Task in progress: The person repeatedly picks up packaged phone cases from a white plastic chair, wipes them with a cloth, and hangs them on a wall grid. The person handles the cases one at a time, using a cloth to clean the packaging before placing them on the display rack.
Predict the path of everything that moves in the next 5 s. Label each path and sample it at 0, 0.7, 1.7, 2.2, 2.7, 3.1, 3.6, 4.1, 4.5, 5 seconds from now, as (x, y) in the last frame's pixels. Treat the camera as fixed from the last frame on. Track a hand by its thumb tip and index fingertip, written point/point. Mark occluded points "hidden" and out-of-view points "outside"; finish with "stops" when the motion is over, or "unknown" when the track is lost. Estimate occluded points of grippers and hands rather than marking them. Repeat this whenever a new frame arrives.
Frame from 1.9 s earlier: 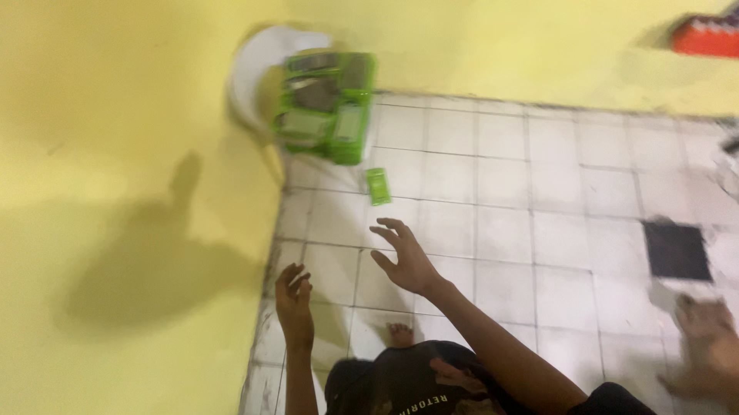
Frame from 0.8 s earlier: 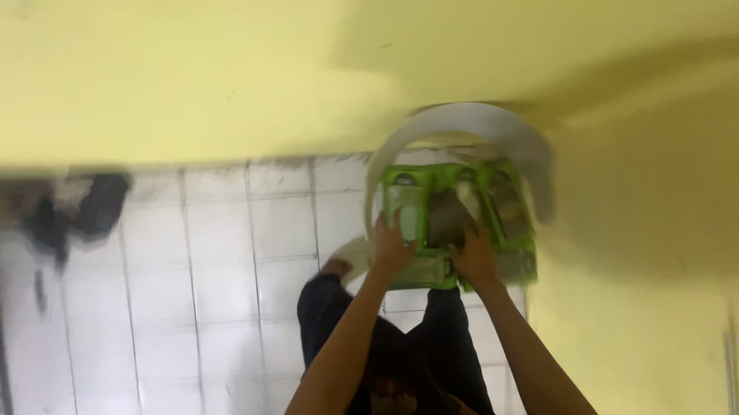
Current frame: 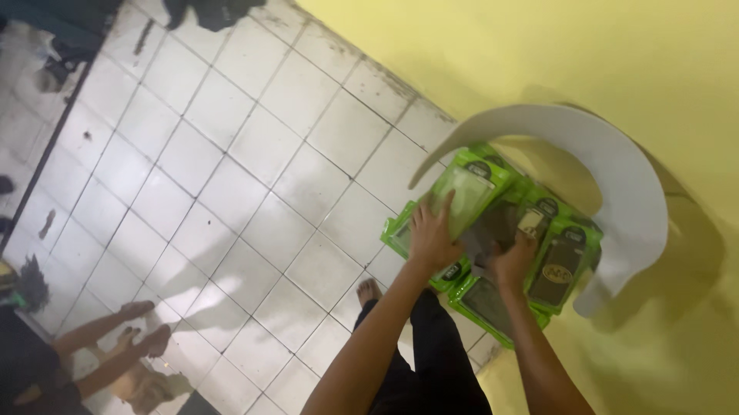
gray-brown cloth: (491, 234) (281, 380) outside outside outside outside outside outside outside (469, 237)
packaged pale green phone case: (464, 196) (278, 373) outside outside outside outside outside outside (267, 379) (366, 314)
left hand: (455, 246)/(449, 192) outside outside outside outside outside outside outside outside (321, 371)/(341, 342)
right hand: (495, 243)/(522, 225) outside outside outside outside outside outside outside outside (468, 238)/(477, 235)

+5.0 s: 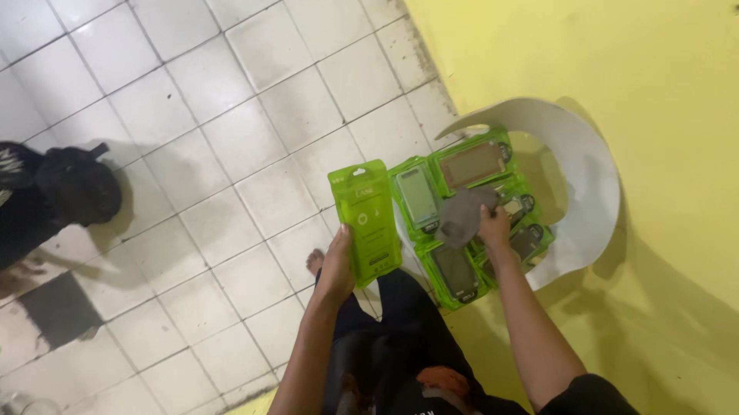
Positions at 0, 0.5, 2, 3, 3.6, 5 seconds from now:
gray-brown cloth: (465, 216) (486, 201) hidden hidden hidden hidden
packaged pale green phone case: (367, 222) (351, 217) outside outside outside hidden
left hand: (342, 229)/(358, 221) (322, 227)/(348, 214) outside outside outside unknown
right hand: (482, 205)/(486, 209) (493, 184)/(521, 176) outside outside outside unknown

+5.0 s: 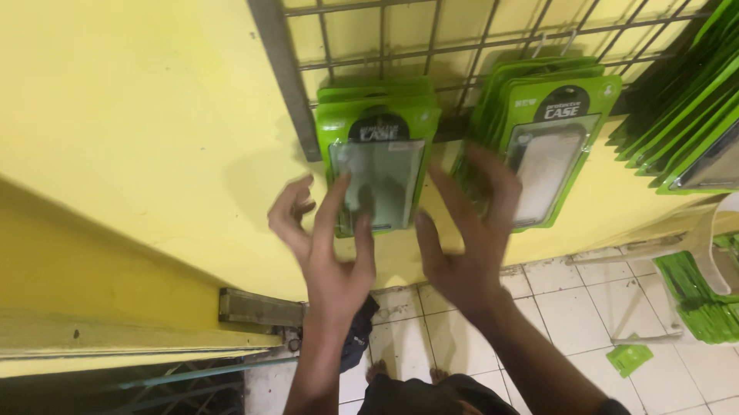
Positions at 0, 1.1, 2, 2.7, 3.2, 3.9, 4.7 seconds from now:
left hand: (358, 220)/(347, 185) outside outside outside outside outside outside
right hand: (421, 214)/(432, 172) outside outside outside outside outside outside

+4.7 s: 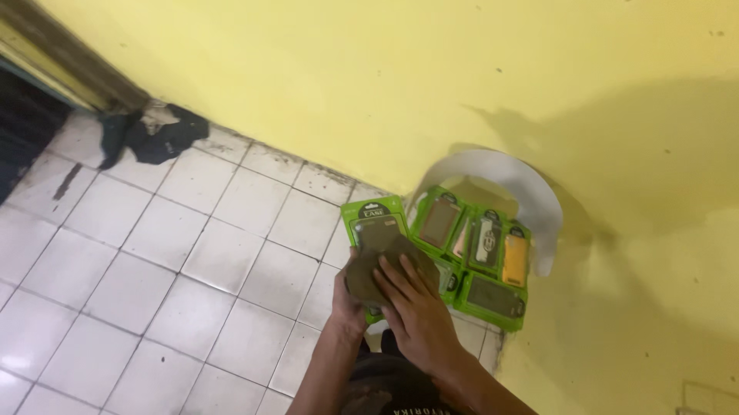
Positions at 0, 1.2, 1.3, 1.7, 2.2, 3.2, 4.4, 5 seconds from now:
gray-brown cloth: (390, 267) (353, 259) (371, 261) (424, 262) (337, 224) (407, 262) (454, 264) (464, 276)
packaged black phone case with yellow oval logo: (379, 251) (343, 230) (344, 218) (338, 229) (330, 213) (375, 278) (382, 294) (253, 331)
left hand: (352, 249)/(385, 241) (308, 246)/(338, 226) (321, 246)/(316, 215) (323, 235)/(331, 224) (284, 221)/(322, 200) (384, 265)/(368, 238) (376, 271)/(375, 260) (179, 373)/(181, 348)
right hand: (386, 311)/(379, 276) (337, 321)/(346, 275) (367, 297)/(364, 270) (442, 257)/(428, 253) (307, 287)/(315, 234) (414, 269)/(407, 270) (464, 272)/(465, 267) (220, 331)/(222, 326)

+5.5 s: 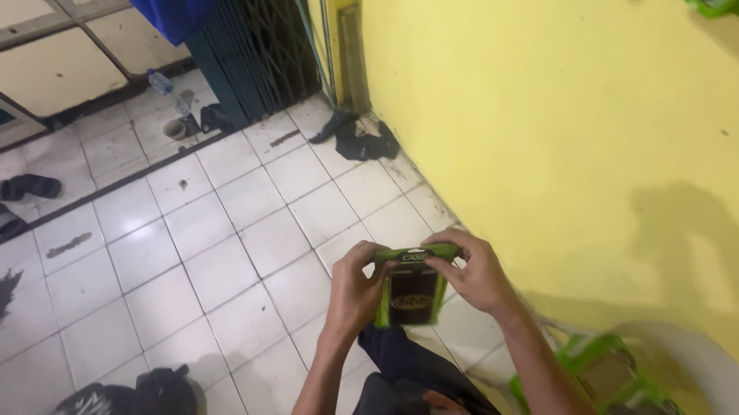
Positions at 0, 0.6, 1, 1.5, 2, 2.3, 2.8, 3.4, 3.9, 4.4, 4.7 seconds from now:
packaged black phone case with yellow oval logo: (412, 286) (378, 108) outside outside outside outside outside hidden hidden hidden hidden
left hand: (395, 263)/(391, 257) (370, 54)/(367, 46) outside outside outside outside outside (460, 128)/(472, 132) (552, 297)/(571, 303) outside outside
right hand: (427, 262)/(426, 250) (393, 53)/(395, 52) outside outside outside outside outside (442, 217)/(453, 223) (507, 392)/(516, 400) outside outside

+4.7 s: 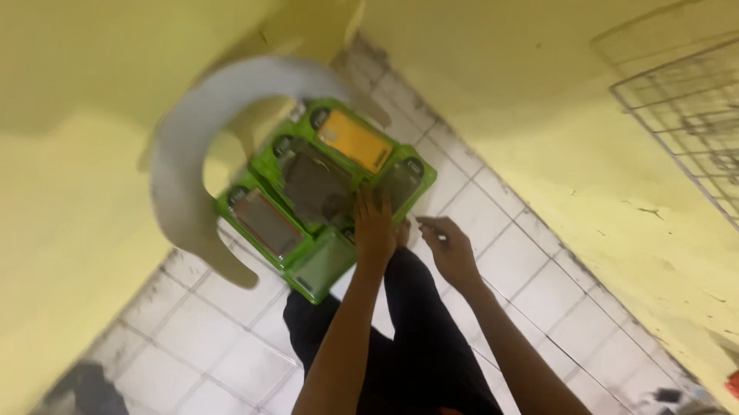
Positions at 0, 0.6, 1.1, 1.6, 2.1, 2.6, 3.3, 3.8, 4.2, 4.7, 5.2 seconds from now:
gray-brown cloth: (318, 188) (318, 188) (308, 177) (326, 140) (333, 295) (355, 211) (368, 290) (229, 321) (299, 384) (203, 375) (329, 332)
packaged smoky gray phone case: (400, 187) (384, 183) (344, 270) (340, 278) (305, 265) (326, 297) (279, 291) (303, 313) (212, 384) (304, 326) (245, 348)
left hand: (396, 226)/(382, 192) (388, 205)/(364, 185) (363, 277)/(309, 281) (329, 300)/(307, 292) (273, 401)/(297, 320) outside/(272, 393) outside outside outside outside outside
right hand: (424, 230)/(420, 219) (427, 194)/(419, 192) (326, 171)/(330, 152) (323, 157)/(327, 137) outside/(298, 390) (369, 319)/(325, 296) (366, 379)/(343, 344) outside outside outside outside

